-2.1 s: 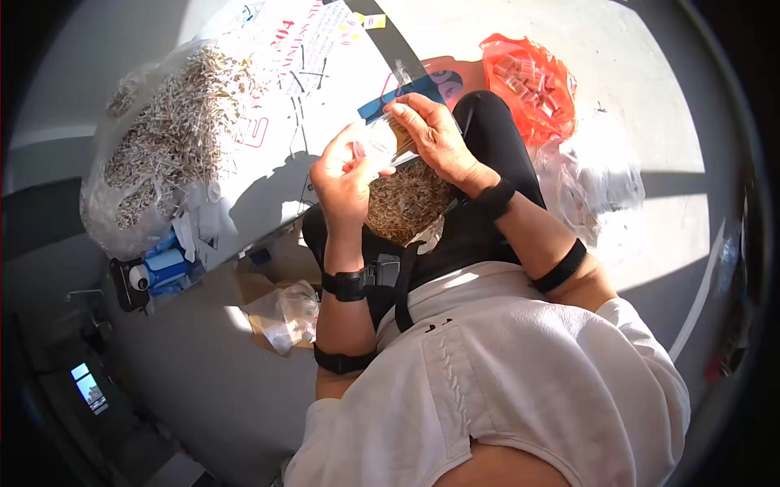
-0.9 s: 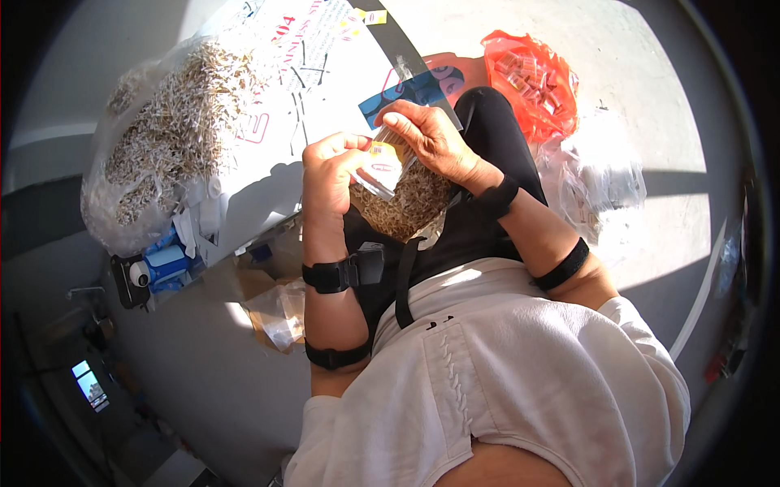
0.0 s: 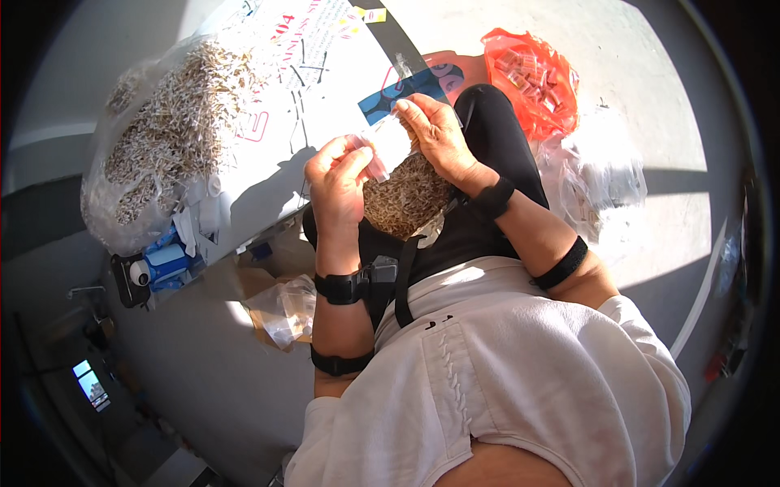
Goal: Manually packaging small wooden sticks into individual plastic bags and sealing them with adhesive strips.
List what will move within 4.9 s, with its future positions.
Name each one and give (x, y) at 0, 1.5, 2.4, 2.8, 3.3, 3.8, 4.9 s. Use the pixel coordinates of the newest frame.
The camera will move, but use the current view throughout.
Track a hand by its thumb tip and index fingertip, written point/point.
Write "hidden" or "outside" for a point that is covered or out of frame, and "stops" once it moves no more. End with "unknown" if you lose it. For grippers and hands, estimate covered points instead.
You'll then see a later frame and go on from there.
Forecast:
left hand: (365, 150)/(373, 144) (368, 145)/(372, 136) (378, 145)/(380, 146) (360, 145)/(361, 133) (359, 142)/(359, 143) (358, 135)/(354, 143) (375, 146)/(357, 123)
right hand: (398, 103)/(391, 117) (382, 120)/(399, 126) (383, 123)/(397, 128) (391, 116)/(400, 127) (383, 125)/(398, 127) (390, 124)/(392, 134) (387, 146)/(376, 137)

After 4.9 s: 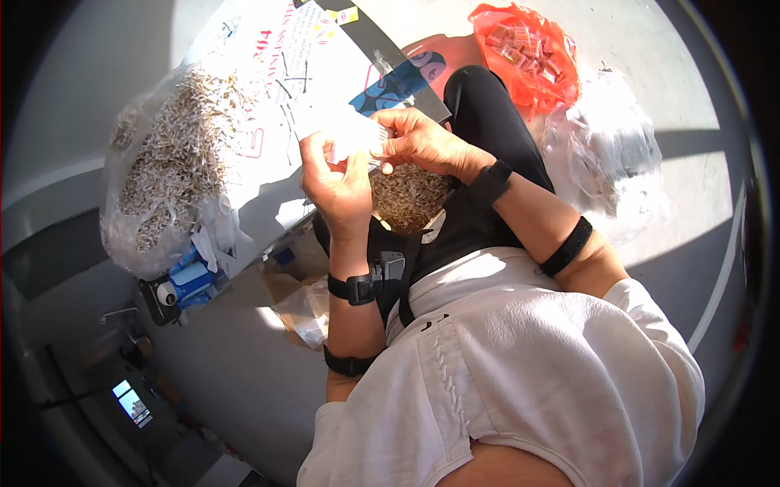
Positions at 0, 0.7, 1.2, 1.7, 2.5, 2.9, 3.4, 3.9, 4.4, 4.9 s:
small clear plastic bag of wooden cotton swabs: (361, 138) (358, 137) (358, 138) (360, 140) (353, 151) (355, 151) (355, 150) (358, 153) (364, 148) (359, 135)
left hand: (360, 150)/(336, 132) (352, 136)/(343, 126) (360, 145)/(351, 131) (337, 139)/(339, 121) (343, 149)/(343, 137) (347, 149)/(345, 139) (345, 150)/(345, 138) (354, 149)/(347, 145) (349, 148)/(345, 135) (341, 138)/(341, 134)
right hand: (372, 148)/(361, 141) (369, 141)/(359, 137) (367, 147)/(361, 145) (373, 145)/(359, 142) (365, 146)/(361, 153) (365, 147)/(365, 154) (367, 146)/(364, 152) (368, 152)/(364, 155) (373, 142)/(361, 125) (375, 125)/(377, 129)

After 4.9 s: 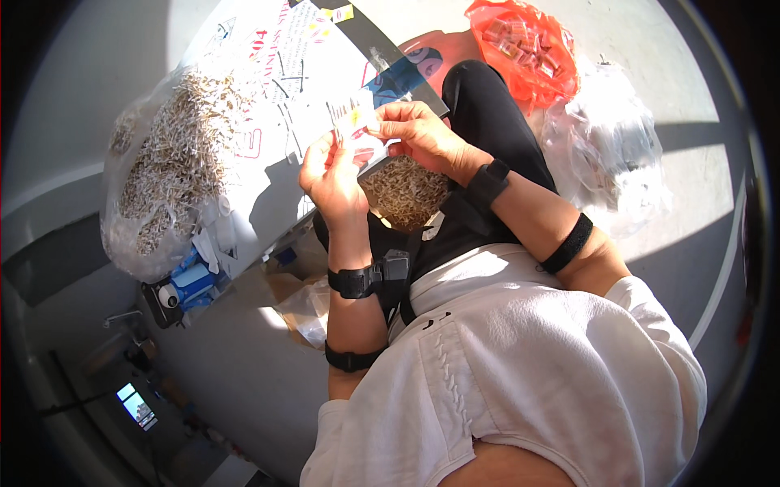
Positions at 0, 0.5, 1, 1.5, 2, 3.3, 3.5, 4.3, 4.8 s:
left hand: (339, 136)/(339, 132) (345, 130)/(337, 123) (345, 127)/(340, 122) (336, 133)/(335, 119) (343, 128)/(343, 112) (325, 126)/(342, 113) (323, 130)/(338, 114) (320, 135)/(333, 115) (328, 140)/(335, 108)
right hand: (372, 122)/(375, 126) (364, 138)/(368, 146) (366, 150)/(359, 135) (375, 117)/(373, 127) (372, 110)/(376, 95) (374, 114)/(367, 103) (370, 117)/(364, 107) (367, 127)/(360, 110) (366, 129)/(370, 112)

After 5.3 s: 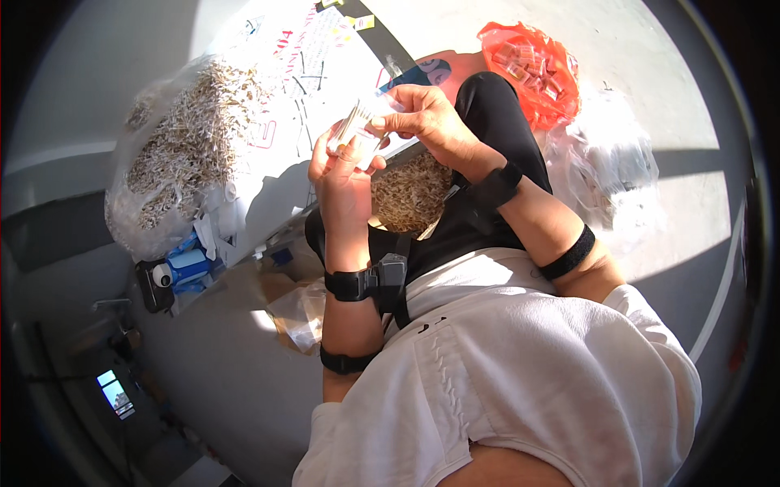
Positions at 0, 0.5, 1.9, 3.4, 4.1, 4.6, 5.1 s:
small clear plastic bag of wooden cotton swabs: (360, 135) (348, 163) (362, 155) (382, 137) (374, 134) (351, 123) (348, 144)
left hand: (356, 135)/(358, 122) (318, 159)/(328, 163) (384, 167)/(356, 142) (375, 134)/(377, 130) (375, 135)/(365, 126) (353, 144)/(341, 147) (339, 149)/(330, 152)
right hand: (374, 127)/(376, 116) (346, 158)/(347, 151) (367, 172)/(368, 150) (387, 128)/(385, 125) (390, 117)/(385, 117) (380, 131)/(376, 128) (367, 126)/(371, 132)

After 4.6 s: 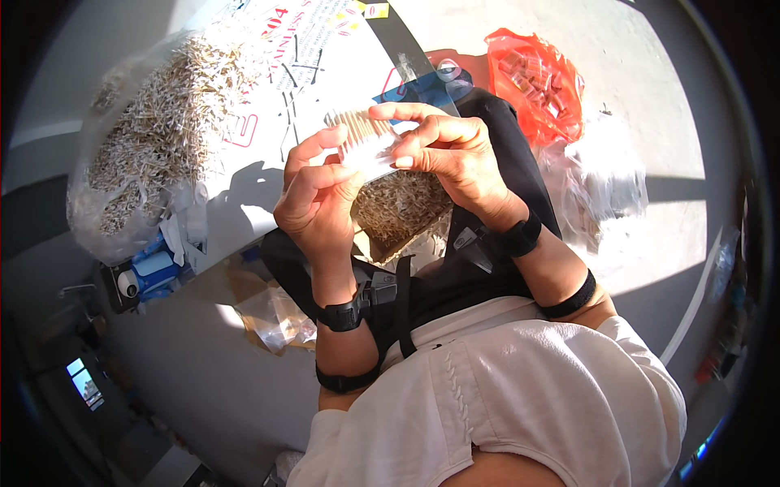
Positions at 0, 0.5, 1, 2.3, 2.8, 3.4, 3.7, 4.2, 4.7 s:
small clear plastic bag of wooden cotton swabs: (367, 142) (368, 176) (363, 190) (361, 204) (366, 199) stops
left hand: (366, 168)/(352, 172) (355, 182)/(342, 184) (376, 201)/(346, 177) (389, 217)/(359, 189) (377, 214)/(349, 189) (372, 201)/(357, 201) (361, 190)/(355, 202) stops
right hand: (402, 157)/(399, 155) (395, 157)/(398, 163) (390, 166)/(397, 175) (375, 214)/(373, 193) (379, 208)/(375, 190) (377, 209)/(375, 194) (378, 209)/(377, 196) (381, 217)/(369, 207) (377, 215)/(363, 199)

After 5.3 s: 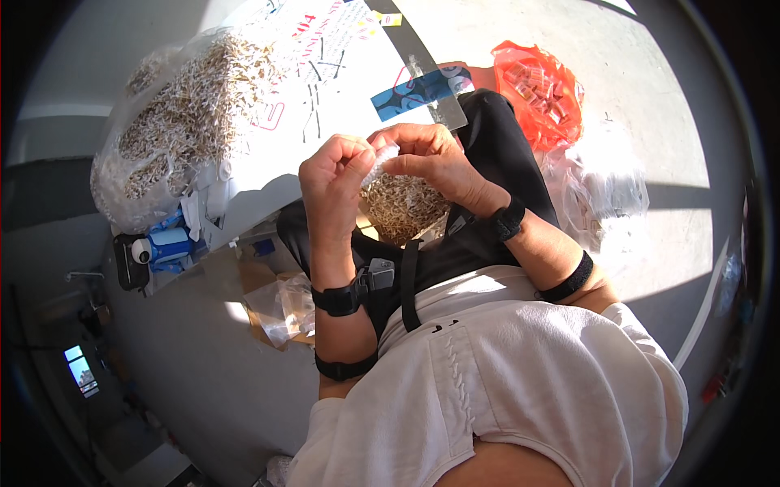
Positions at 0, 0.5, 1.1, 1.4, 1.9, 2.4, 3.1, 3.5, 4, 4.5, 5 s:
small clear plastic bag of wooden cotton swabs: (377, 163) (372, 153) (367, 148) (374, 157) (377, 156) (378, 161) (379, 162) (392, 143) (415, 126) (420, 123) (400, 130)
left hand: (373, 154)/(368, 159) (380, 164)/(379, 145) (395, 165)/(358, 126) (404, 161)/(379, 136) (400, 171)/(376, 142) (392, 176)/(366, 153) (393, 170)/(369, 156) (407, 153)/(388, 131) (422, 133)/(418, 123) (421, 133)/(418, 119) (398, 135)/(393, 119)
right hand: (388, 169)/(373, 150) (407, 121)/(384, 128) (385, 164)/(375, 149) (385, 170)/(371, 145) (388, 169)/(375, 139) (393, 177)/(386, 144) (395, 171)/(388, 142) (407, 152)/(399, 131) (418, 139)/(413, 121) (415, 136)/(415, 119) (410, 133)/(403, 122)

